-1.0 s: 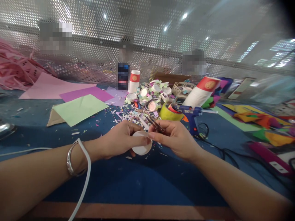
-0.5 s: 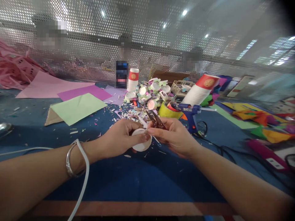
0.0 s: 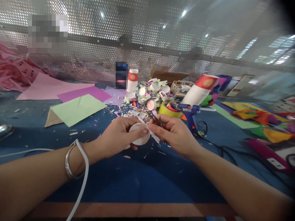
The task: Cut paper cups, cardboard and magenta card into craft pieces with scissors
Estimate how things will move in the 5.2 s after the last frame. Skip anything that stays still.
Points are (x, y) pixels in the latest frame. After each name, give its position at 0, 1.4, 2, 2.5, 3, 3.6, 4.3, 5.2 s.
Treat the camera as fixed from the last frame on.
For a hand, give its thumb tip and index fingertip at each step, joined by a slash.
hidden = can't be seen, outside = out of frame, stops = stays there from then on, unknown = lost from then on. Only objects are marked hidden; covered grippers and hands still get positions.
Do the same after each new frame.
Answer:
white paper cup base: (139, 134) (138, 117) (143, 118) (143, 121) (143, 121) (134, 122) (139, 136) (140, 142)
small metal scissors: (156, 120) (157, 127) (159, 123) (157, 123) (155, 123) (153, 122) (158, 129) (159, 127)
left hand: (152, 131)/(148, 135) (138, 120)/(148, 112) (143, 129)/(152, 114) (142, 132)/(143, 127) (139, 127)/(143, 129) (139, 124)/(136, 127) (147, 136)/(142, 140) (154, 145)/(146, 143)
right hand: (148, 127)/(149, 128) (154, 121)/(154, 133) (156, 121)/(161, 133) (156, 124)/(164, 135) (154, 125)/(165, 135) (153, 124)/(155, 129) (146, 136)/(150, 134) (151, 137)/(153, 138)

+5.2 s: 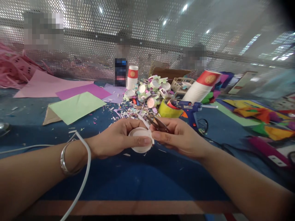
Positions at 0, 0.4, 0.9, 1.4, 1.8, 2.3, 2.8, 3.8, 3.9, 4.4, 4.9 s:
white paper cup base: (140, 140) (139, 136) (138, 140) (141, 145) (140, 142) (140, 141) (140, 142) (139, 128) (140, 128) (143, 131) (143, 132)
small metal scissors: (159, 125) (157, 122) (155, 124) (154, 123) (154, 122) (154, 121) (153, 122) (155, 123) (156, 123) (157, 125) (157, 126)
left hand: (155, 143)/(146, 141) (154, 141)/(143, 138) (156, 141)/(143, 135) (153, 138)/(144, 134) (151, 133)/(143, 124) (149, 126)/(142, 120) (150, 127)/(142, 124) (147, 126)/(142, 122) (147, 127)/(140, 124) (150, 129)/(143, 127) (149, 129)/(141, 127)
right hand: (152, 135)/(154, 136) (150, 130)/(153, 133) (148, 134)/(151, 136) (147, 132)/(148, 134) (147, 131)/(150, 134) (147, 129)/(148, 130) (146, 131)/(149, 134) (149, 130)/(149, 126) (149, 130)/(149, 126) (150, 130)/(155, 133) (152, 130)/(158, 135)

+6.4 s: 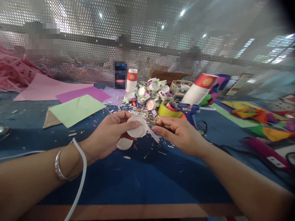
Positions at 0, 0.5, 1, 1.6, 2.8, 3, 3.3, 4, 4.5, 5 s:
white paper cup base: (137, 127) (137, 131) (140, 135) (139, 136) (138, 138) (138, 137) (137, 142) (141, 154) (134, 131) (137, 130)
small metal scissors: (156, 124) (154, 126) (153, 127) (152, 127) (154, 129) (154, 128) (155, 125) (158, 138) (161, 120) (159, 123)
left hand: (143, 121)/(136, 123) (146, 124)/(141, 128) (149, 129)/(145, 134) (148, 128)/(146, 136) (148, 135)/(142, 138) (148, 131)/(142, 137) (147, 133)/(141, 142) (153, 146)/(148, 152) (145, 126)/(139, 129) (146, 130)/(142, 129)
right hand: (152, 128)/(159, 135) (150, 129)/(157, 136) (150, 130)/(156, 138) (151, 131)/(157, 139) (150, 133)/(155, 140) (150, 132)/(157, 139) (150, 130)/(155, 134) (149, 143)/(156, 146) (154, 123)/(157, 128) (150, 125)/(150, 126)

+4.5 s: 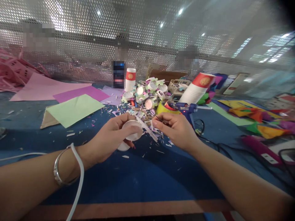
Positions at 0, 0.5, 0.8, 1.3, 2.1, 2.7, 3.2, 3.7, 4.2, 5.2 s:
white paper cup base: (132, 130) (135, 129) (137, 132) (135, 129) (136, 125) (136, 125) (137, 127) (140, 125) (144, 126) (137, 119)
small metal scissors: (159, 119) (157, 122) (156, 126) (156, 126) (154, 125) (154, 129) (154, 119) (153, 121) (158, 118) (154, 127)
left hand: (143, 126)/(137, 129) (144, 129)/(141, 129) (146, 133)/(142, 132) (145, 127)/(140, 129) (145, 130)/(139, 130) (144, 133)/(140, 133) (143, 134)/(141, 126) (146, 126)/(145, 125) (143, 125)/(149, 117) (141, 128)/(138, 112)
right hand: (152, 122)/(155, 127) (148, 124)/(149, 125) (144, 129)/(148, 130) (145, 129)/(146, 131) (145, 127)/(148, 131) (146, 133)/(150, 135) (145, 121)/(149, 129) (147, 123)/(149, 129) (151, 120)/(152, 126) (145, 129)/(146, 133)

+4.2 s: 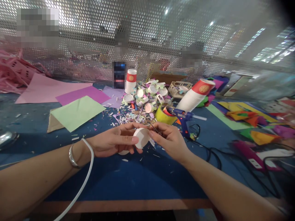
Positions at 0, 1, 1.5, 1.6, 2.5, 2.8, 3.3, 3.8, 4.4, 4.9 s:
white paper cup base: (142, 138) (136, 128) (136, 129) (136, 129) (136, 130) (136, 130) (136, 130) (135, 129) (142, 147) (139, 147)
small metal scissors: (155, 130) (151, 137) (151, 138) (151, 138) (151, 133) (151, 134) (152, 134) (153, 132) (158, 138) (154, 137)
left hand: (141, 139)/(146, 129) (139, 137)/(137, 121) (139, 138)/(137, 123) (138, 138)/(136, 123) (134, 135)/(141, 125) (135, 134)/(142, 126) (133, 135)/(142, 126) (136, 137)/(140, 123) (147, 139)/(145, 152) (145, 141)/(142, 149)
right hand: (148, 132)/(149, 135) (143, 139)/(144, 141) (143, 139)/(146, 143) (143, 139)/(147, 144) (145, 135)/(149, 142) (145, 136)/(151, 142) (145, 136)/(151, 143) (148, 134)/(155, 142) (145, 140)/(147, 139) (142, 139)/(147, 142)

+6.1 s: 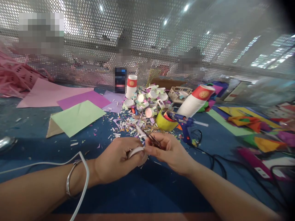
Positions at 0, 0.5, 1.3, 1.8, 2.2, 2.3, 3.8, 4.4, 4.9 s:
white paper cup base: (137, 153) (139, 152) (139, 150) (137, 142) (137, 141) (137, 142) (138, 144) (139, 146) (138, 147)
small metal scissors: (153, 140) (156, 137) (154, 135) (153, 131) (151, 139) (151, 139) stops
left hand: (144, 153)/(138, 163) (148, 146)/(143, 154) (147, 145)/(144, 153) (142, 136)/(143, 142) (142, 137)/(143, 143) (143, 138)/(143, 143) (143, 139)/(144, 143) (145, 142)/(146, 147) (144, 141)/(142, 150)
right hand: (143, 151)/(149, 151) (144, 144)/(149, 146) (144, 142)/(147, 144) (153, 133)/(148, 138) (145, 142)/(146, 144) (145, 143)/(146, 145) (149, 146)/(145, 146) (150, 146)/(150, 148) (149, 144)/(149, 149)

